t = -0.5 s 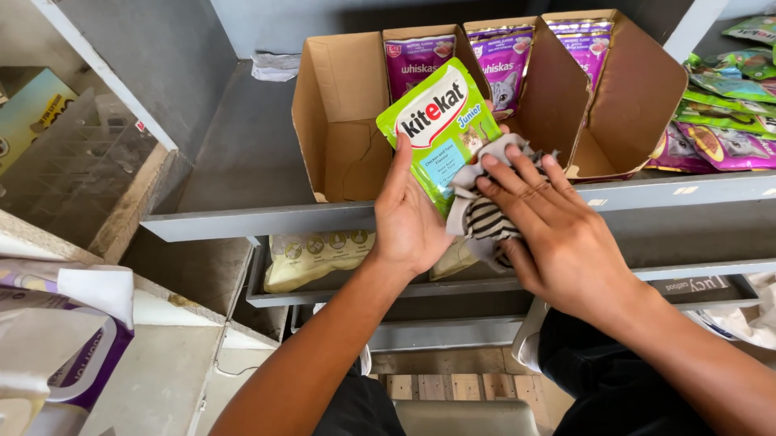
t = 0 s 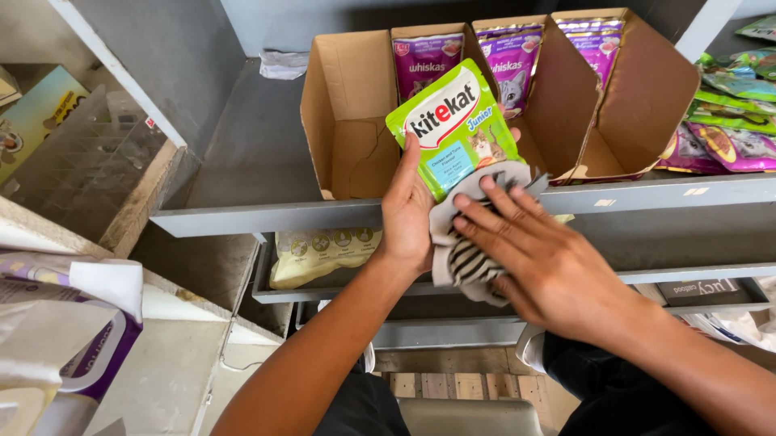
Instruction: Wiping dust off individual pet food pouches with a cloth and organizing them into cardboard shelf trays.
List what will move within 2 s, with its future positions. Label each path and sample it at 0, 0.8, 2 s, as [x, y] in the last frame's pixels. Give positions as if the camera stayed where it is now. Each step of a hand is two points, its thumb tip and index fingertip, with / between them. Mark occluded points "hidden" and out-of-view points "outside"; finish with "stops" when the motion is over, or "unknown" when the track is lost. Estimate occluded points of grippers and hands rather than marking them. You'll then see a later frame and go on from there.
green Kitekat cat food pouch: [456, 131] [448, 134] [497, 142]
grey striped cloth: [478, 236] [506, 198] [490, 211]
left hand: [410, 139]/[475, 109] [409, 134]/[468, 107] [411, 144]/[496, 132]
right hand: [498, 280]/[462, 218] [525, 235]/[502, 170] [510, 256]/[480, 184]

